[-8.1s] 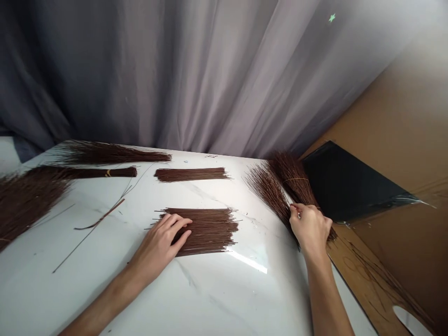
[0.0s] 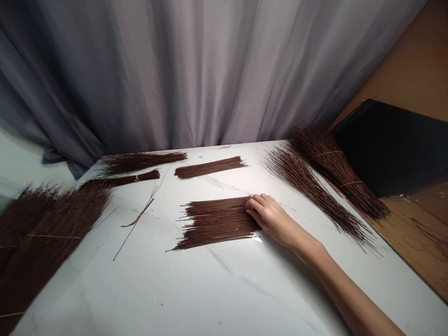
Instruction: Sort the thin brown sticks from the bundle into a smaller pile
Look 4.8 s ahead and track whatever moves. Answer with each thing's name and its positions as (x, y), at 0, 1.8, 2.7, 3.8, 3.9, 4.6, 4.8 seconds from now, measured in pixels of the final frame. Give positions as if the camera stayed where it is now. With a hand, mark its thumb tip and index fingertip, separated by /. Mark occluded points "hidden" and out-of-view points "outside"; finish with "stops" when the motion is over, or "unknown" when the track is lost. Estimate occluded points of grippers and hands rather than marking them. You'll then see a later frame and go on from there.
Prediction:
thin brown stick: hidden hidden hidden (199, 201) (202, 204) (208, 207) (208, 208)
right hand: (249, 209)/(250, 215) (261, 195)/(260, 201) (225, 168)/(220, 166) (229, 177)/(228, 179) (226, 197)/(227, 202) (222, 217)/(224, 225) (220, 219)/(222, 226)

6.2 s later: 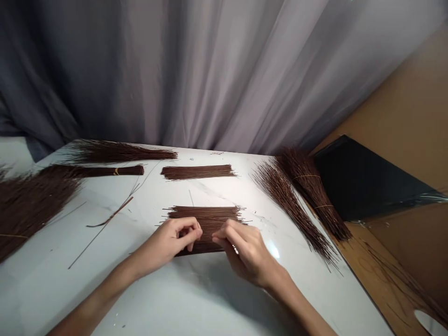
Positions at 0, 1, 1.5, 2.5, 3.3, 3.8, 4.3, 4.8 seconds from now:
thin brown stick: (197, 227) (200, 225) (195, 217) hidden (197, 231) (203, 240) (209, 234) (207, 239)
left hand: (203, 231)/(197, 244) (208, 228)/(204, 238) (200, 218)/(199, 222) (206, 232)/(204, 239) (204, 223)/(203, 224) (211, 231)/(205, 240) (203, 235)/(206, 237) (211, 234)/(212, 239)
right hand: (220, 235)/(219, 242) (224, 232)/(221, 237) (232, 222)/(224, 223) (218, 227)/(208, 213) (236, 212)/(231, 208) (221, 213)/(217, 225) (224, 216)/(226, 226) (233, 211)/(228, 217)

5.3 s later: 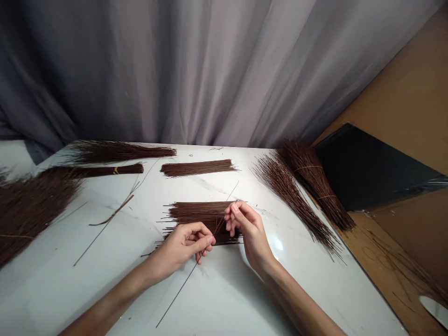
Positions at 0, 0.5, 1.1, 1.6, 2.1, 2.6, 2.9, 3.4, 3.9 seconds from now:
thin brown stick: (206, 241) (205, 238) (201, 234) (225, 218) (306, 198) (311, 205) hidden hidden hidden
left hand: (215, 236)/(212, 245) (211, 236)/(206, 244) (208, 229)/(206, 238) (201, 218)/(203, 218) (197, 222)/(200, 226) (198, 221)/(198, 225) (194, 218)/(196, 224) (194, 214)/(199, 219) (191, 217)/(199, 221)
right hand: (233, 204)/(228, 215) (231, 203)/(226, 213) (222, 209)/(216, 214) (227, 211)/(223, 221) (303, 194)/(302, 194) (309, 200)/(307, 196) (274, 194)/(272, 191) (216, 170)/(213, 170) (214, 168)/(212, 170)

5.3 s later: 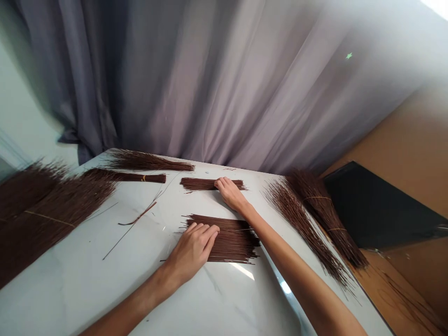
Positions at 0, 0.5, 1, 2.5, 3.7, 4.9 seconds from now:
thin brown stick: hidden (205, 212) (211, 217) (215, 230) stops
left hand: (214, 232)/(219, 239) (206, 212)/(208, 220) (213, 218)/(213, 224) (220, 230)/(216, 244) (217, 225)/(215, 240) (221, 233)/(214, 243)
right hand: (213, 189)/(213, 184) (244, 205)/(240, 204) (228, 227)/(225, 229) (227, 235)/(224, 245) (233, 236)/(230, 245) (249, 226)/(241, 225)

